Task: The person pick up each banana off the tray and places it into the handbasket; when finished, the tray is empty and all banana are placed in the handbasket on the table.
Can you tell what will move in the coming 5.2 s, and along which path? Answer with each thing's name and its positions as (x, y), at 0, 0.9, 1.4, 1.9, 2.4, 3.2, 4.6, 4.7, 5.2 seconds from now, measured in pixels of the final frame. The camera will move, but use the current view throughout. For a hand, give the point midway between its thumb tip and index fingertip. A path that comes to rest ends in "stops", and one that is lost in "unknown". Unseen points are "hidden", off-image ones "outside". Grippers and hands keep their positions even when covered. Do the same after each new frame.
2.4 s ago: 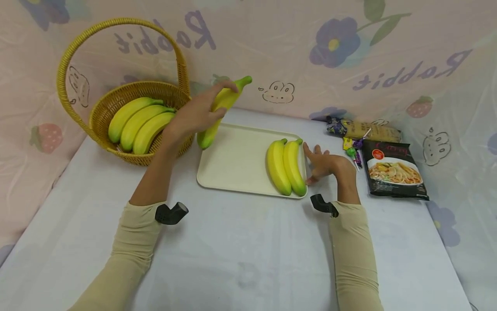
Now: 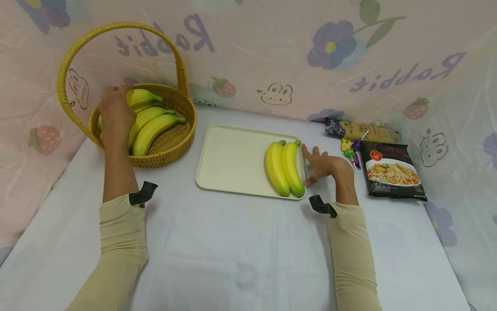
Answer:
left hand: (126, 95) (124, 96) (119, 94) (119, 93) (166, 82) (249, 117) (279, 169) (281, 167) (275, 161)

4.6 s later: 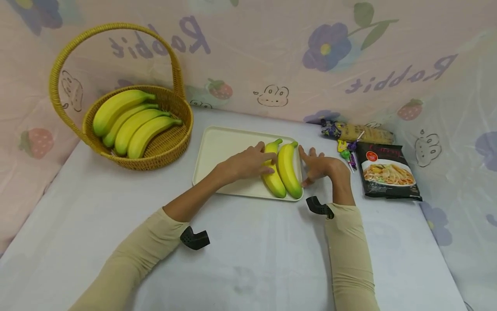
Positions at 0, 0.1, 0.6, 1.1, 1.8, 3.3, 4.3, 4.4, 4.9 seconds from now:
yellow banana with green tips: (269, 168) (268, 168) (264, 166) (255, 153) (252, 134) (188, 100) (136, 92) (134, 95) (132, 104)
left hand: (276, 170) (278, 169) (272, 163) (265, 153) (258, 121) (200, 89) (134, 91) (133, 94) (129, 103)

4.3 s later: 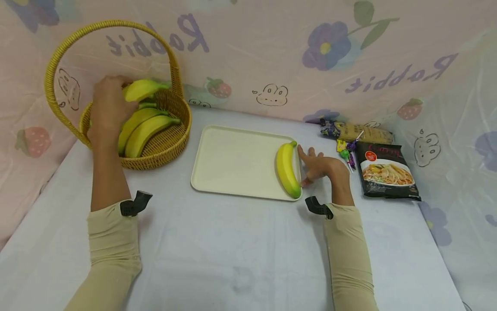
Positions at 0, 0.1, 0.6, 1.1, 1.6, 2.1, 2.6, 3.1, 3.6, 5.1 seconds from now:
yellow banana with green tips: (134, 91) (132, 94) (129, 103) (129, 107) (124, 111) stops
yellow banana with green tips: (285, 169) (285, 169) (285, 169) (285, 169) (285, 169) (285, 169) (285, 169) (285, 169) (285, 169) (263, 156)
left hand: (132, 90) (131, 92) (127, 102) (127, 107) (132, 99) (151, 84) (188, 77) (244, 98) (282, 142) (264, 159)

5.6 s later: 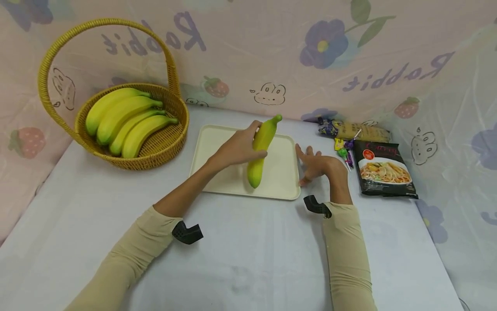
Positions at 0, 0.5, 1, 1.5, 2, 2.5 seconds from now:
yellow banana with green tips: (259, 150) (262, 138) (246, 122) (219, 112) (166, 96) (139, 104)
left hand: (267, 141) (270, 125) (253, 111) (230, 105) (175, 87) (143, 103)

